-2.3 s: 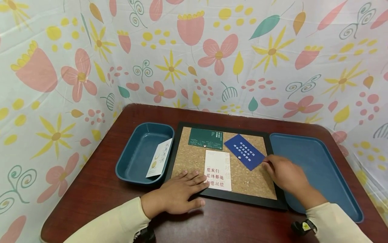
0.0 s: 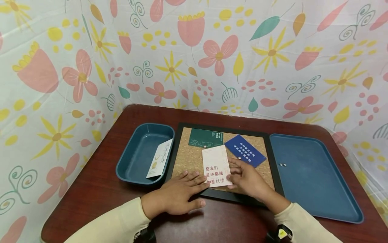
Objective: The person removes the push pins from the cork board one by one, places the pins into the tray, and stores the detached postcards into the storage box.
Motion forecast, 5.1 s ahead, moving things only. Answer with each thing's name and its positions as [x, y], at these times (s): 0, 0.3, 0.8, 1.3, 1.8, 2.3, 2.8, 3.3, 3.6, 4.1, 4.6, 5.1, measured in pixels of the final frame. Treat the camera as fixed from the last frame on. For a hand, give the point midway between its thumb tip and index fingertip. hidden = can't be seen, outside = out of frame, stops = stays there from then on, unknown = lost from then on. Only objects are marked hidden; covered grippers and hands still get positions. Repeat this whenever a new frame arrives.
white postcard with red text: [217, 166] [217, 167] [215, 168] [215, 167] [217, 167] [216, 167] [216, 166] [211, 163] [207, 160] [200, 158] [193, 158] [186, 157]
right hand: [233, 167] [234, 168] [232, 171] [234, 170] [235, 170] [234, 170] [233, 170] [230, 167] [225, 164] [217, 162] [211, 161] [203, 160]

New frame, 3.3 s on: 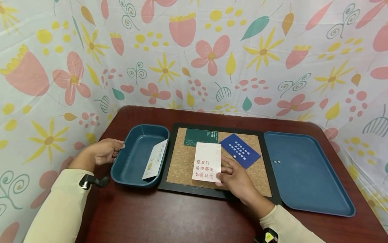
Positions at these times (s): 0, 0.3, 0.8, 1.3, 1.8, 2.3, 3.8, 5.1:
white postcard with red text: [207, 162] [201, 159] [194, 158] [186, 158] [177, 157] [171, 158] [154, 158] [138, 163]
right hand: [225, 166] [220, 163] [212, 161] [206, 160] [198, 160] [194, 161] [176, 158] [179, 161]

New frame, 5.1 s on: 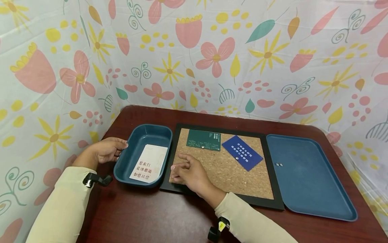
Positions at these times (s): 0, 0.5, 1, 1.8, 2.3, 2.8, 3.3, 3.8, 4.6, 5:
left hand: [137, 147] [136, 145] [133, 143] [182, 145] [198, 150] [207, 152] [210, 151] [210, 151] unknown
right hand: [181, 161] [184, 162] [187, 164] [201, 157] [208, 151] [210, 148] stops

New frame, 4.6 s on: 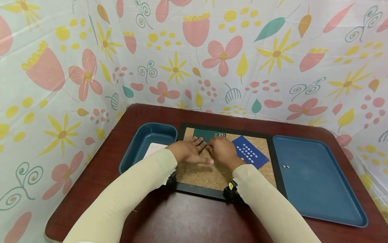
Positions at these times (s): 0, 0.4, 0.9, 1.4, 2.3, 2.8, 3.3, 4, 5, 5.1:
silver push pin: [207, 146] [207, 146] [207, 147] [207, 146] [213, 147] [219, 148] [226, 149] [235, 149] [245, 150] [247, 151]
right hand: [213, 147] [213, 147] [213, 147] [213, 147] [219, 147] [224, 149] [231, 149] [241, 148] [253, 150] [255, 150]

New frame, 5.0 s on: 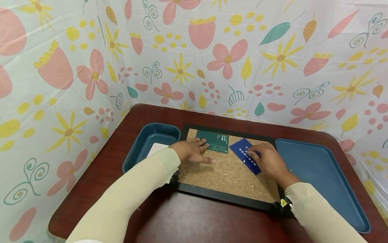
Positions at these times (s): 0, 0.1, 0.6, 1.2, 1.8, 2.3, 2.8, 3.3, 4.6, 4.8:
silver push pin: [247, 152] [250, 153] [258, 154] [265, 154] [275, 157] [285, 159] [289, 163] [290, 170] stops
right hand: [255, 152] [257, 153] [265, 154] [273, 155] [282, 157] [291, 160] [295, 163] [291, 161] [263, 155] [260, 154]

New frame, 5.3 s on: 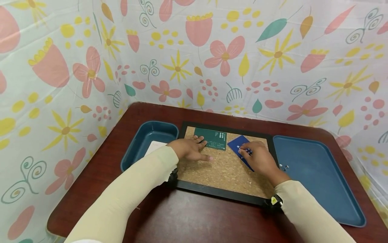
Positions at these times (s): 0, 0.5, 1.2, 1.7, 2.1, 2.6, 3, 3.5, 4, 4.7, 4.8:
dark green postcard: [210, 139] [210, 139] [210, 139] [210, 139] [209, 139] [207, 142] [208, 145] stops
right hand: [246, 150] [236, 150] [231, 150] [231, 149] [229, 152] [226, 154] [225, 153] [226, 153] [226, 150] [222, 150] [222, 150]

